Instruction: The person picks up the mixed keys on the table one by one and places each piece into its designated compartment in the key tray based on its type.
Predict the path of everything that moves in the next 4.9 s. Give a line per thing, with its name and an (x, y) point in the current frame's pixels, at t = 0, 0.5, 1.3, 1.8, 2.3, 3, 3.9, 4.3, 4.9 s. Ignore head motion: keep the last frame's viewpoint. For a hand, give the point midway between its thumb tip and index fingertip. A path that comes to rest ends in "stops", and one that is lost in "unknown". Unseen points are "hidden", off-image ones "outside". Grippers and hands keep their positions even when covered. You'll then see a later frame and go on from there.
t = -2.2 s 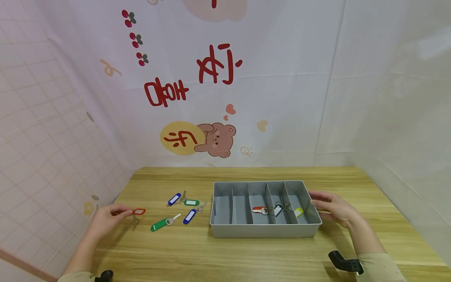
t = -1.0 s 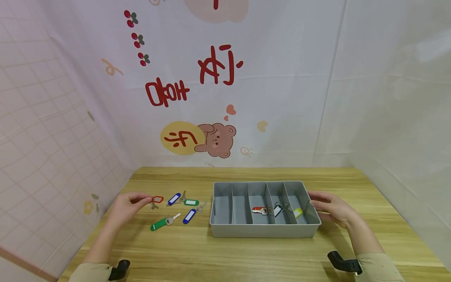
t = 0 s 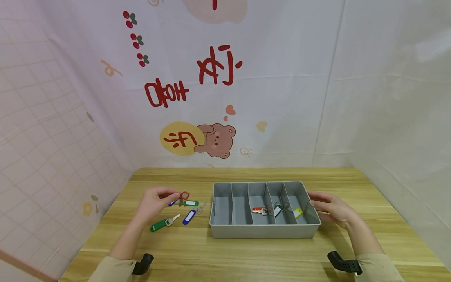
key with red tag: (185, 196) (199, 193) (229, 194) (243, 194) (257, 192) (261, 191) (261, 191) (261, 193) (261, 203)
left hand: (179, 196) (195, 194) (225, 193) (241, 192) (254, 189) (260, 187) stops

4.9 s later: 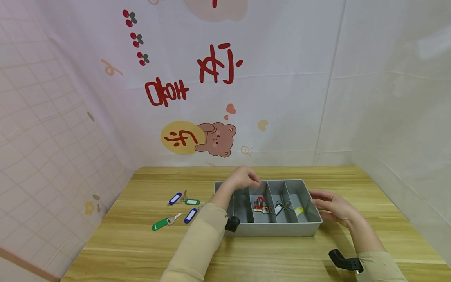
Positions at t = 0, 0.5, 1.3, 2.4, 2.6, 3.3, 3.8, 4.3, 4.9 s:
left hand: (260, 186) (260, 183) (253, 182) (231, 180) (227, 180) (213, 183) (205, 195) (201, 202) (199, 208)

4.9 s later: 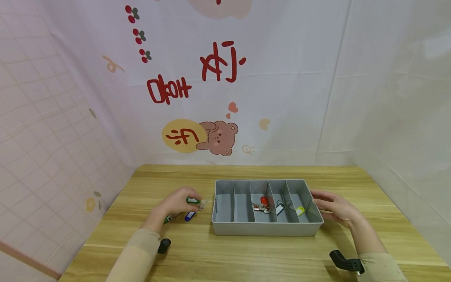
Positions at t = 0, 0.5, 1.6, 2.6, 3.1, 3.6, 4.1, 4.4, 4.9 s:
key with blue tag: (190, 215) (190, 215) (191, 214) (193, 211) (198, 201) (199, 195) (199, 192) (201, 188) (210, 186)
left hand: (200, 206) (199, 207) (198, 208) (198, 203) (197, 196) (197, 189) (199, 183) (201, 181) (209, 178)

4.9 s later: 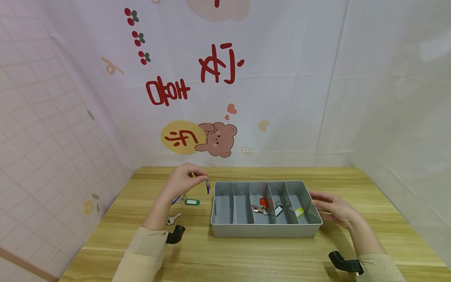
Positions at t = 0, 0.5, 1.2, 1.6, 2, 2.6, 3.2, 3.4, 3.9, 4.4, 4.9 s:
key with blue tag: (208, 186) (218, 185) (234, 187) (240, 191) (240, 195) (239, 198) stops
left hand: (208, 179) (219, 176) (237, 178) (243, 183) (243, 187) (240, 190) (240, 191) (240, 188) (237, 184) (235, 180) (233, 180)

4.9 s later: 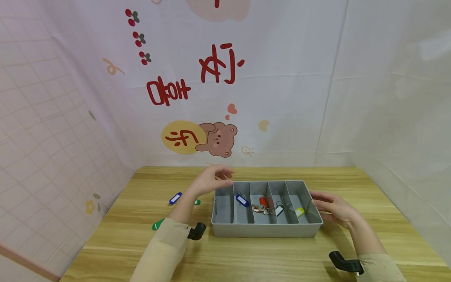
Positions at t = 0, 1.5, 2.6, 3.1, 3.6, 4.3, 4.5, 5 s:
left hand: (234, 179) (201, 178) (180, 186) (175, 189) (173, 195) (170, 200) stops

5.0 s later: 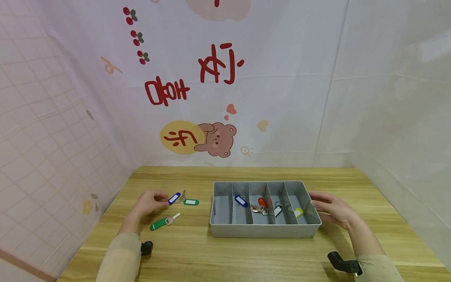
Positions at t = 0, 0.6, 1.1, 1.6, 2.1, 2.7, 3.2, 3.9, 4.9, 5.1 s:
key with blue tag: (174, 198) (174, 198) (174, 199) (174, 200) (174, 199) (173, 202) (177, 202) (185, 203) (206, 202) (211, 202)
left hand: (168, 203) (168, 205) (167, 205) (168, 204) (168, 201) (169, 199) (174, 197) (183, 195) (204, 194) (210, 194)

